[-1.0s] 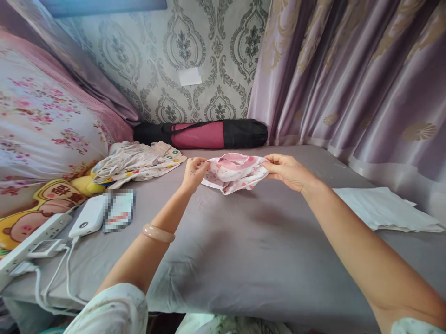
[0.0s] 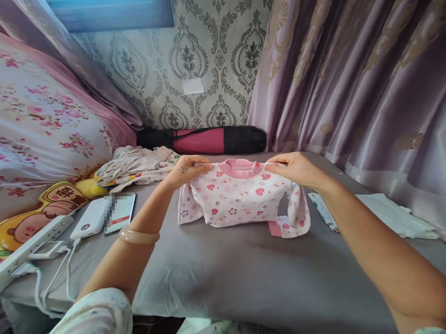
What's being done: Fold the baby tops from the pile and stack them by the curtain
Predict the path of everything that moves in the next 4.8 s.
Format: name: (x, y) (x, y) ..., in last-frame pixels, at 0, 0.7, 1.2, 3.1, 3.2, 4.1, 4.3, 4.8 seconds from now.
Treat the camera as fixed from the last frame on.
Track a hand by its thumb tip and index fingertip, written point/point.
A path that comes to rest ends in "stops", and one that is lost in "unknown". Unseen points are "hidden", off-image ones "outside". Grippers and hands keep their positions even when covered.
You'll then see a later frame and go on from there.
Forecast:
pink and white patterned baby top: (240, 197) (236, 165) (235, 156) (234, 155) (233, 154) (238, 150) (237, 147) (237, 166)
left hand: (214, 168)/(212, 168) (199, 128)/(195, 128) (209, 126)/(202, 124) (206, 115)/(204, 118) (206, 115)/(203, 117) (206, 110)/(203, 115) (206, 111)/(204, 116) (191, 113)/(190, 116)
right hand: (263, 167)/(264, 169) (271, 132)/(269, 135) (269, 116)/(268, 117) (270, 113)/(271, 119) (272, 111)/(272, 117) (277, 106)/(277, 112) (274, 105)/(279, 114) (293, 115)/(292, 126)

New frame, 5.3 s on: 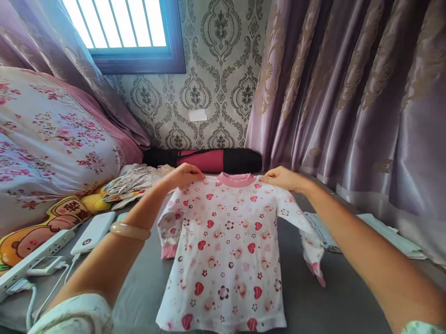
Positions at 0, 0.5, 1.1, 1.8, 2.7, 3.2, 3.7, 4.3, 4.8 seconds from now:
pink and white patterned baby top: (229, 246) (228, 250) (225, 233) (224, 226) (227, 225) (223, 218) (224, 216) (223, 219) (223, 220)
left hand: (204, 178)/(203, 182) (209, 196)/(209, 198) (209, 189)/(207, 190) (210, 188)/(208, 190) (220, 186)/(221, 186) (247, 197)/(249, 196) (251, 199)/(250, 193) (254, 201)/(253, 194) (255, 200)/(253, 195)
right hand: (257, 180)/(263, 186) (251, 200)/(253, 202) (244, 193)/(248, 193) (241, 189)/(243, 189) (252, 187)/(251, 186) (275, 222)/(281, 225) (282, 216)/(284, 215) (297, 195)/(296, 194) (300, 197)/(305, 199)

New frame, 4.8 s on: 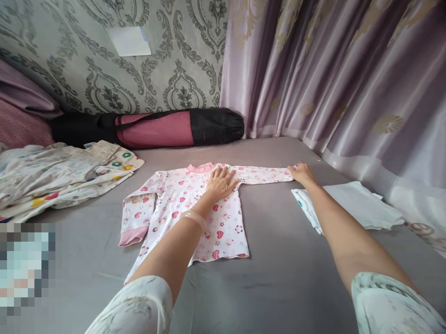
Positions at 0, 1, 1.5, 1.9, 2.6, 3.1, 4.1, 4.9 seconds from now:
left hand: (237, 181)/(235, 172) (239, 182)/(238, 173) (234, 181)/(231, 170) (234, 180)/(231, 170) (237, 184)/(232, 173) (206, 212)/(200, 196) (135, 209)/(126, 218) (95, 193)/(103, 186)
right hand: (289, 167)/(293, 169) (238, 163)/(235, 163) (238, 172)/(234, 168) (248, 174)/(249, 167) (270, 168)/(274, 164) (203, 176)/(207, 166) (174, 177)/(180, 170) (166, 182)/(177, 171)

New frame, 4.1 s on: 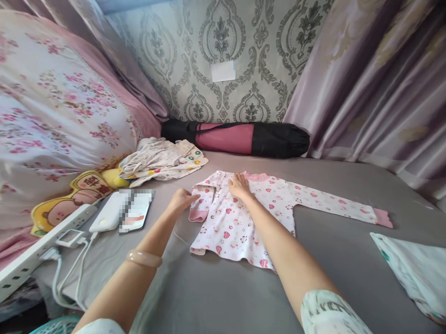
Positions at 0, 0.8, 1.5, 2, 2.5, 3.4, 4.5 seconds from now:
left hand: (201, 196)/(193, 201) (182, 176)/(186, 173) (175, 175)/(163, 174) (175, 162)/(172, 159) unknown

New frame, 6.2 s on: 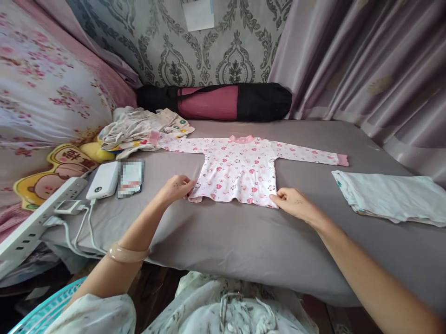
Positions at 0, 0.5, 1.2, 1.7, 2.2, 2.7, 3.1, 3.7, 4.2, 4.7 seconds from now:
left hand: (199, 181)/(193, 188) (203, 199)/(204, 182) (193, 182)/(195, 182) (187, 186)/(195, 188) (187, 181)/(192, 181) (204, 166)/(203, 165) (199, 167)/(200, 164) (231, 165)/(232, 160) (221, 165)/(219, 156) (238, 191)/(234, 176)
right hand: (269, 197)/(281, 203) (271, 191)/(269, 185) (276, 187)/(270, 189) (283, 197)/(268, 198) (282, 193)/(275, 197) (271, 169)/(273, 171) (275, 170)/(275, 168) (235, 172)/(235, 162) (261, 165)/(264, 157) (246, 188)/(244, 174)

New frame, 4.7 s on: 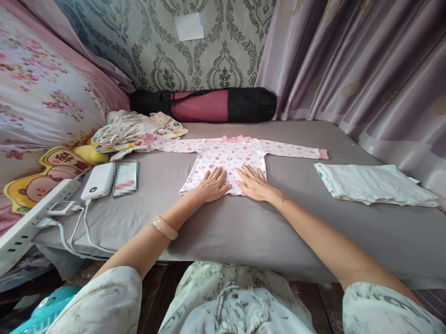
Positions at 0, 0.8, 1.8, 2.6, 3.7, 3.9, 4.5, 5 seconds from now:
pink and white patterned baby top: (229, 166) (229, 166) (229, 166) (229, 166) (229, 166) (236, 168) (232, 167) (239, 161)
left hand: (231, 185)/(227, 172) (221, 188)/(223, 181) (223, 164)/(220, 156) (226, 153)/(223, 147) (239, 157)/(229, 144) (243, 152)/(234, 145) (264, 150)/(265, 144) (269, 153)/(266, 145)
right hand: (238, 182)/(236, 170) (229, 200)/(223, 188) (243, 163)/(247, 155) (242, 150)/(245, 145) (309, 151)/(323, 149) (315, 148)/(327, 150) (316, 154)/(323, 154) (319, 132)/(324, 131)

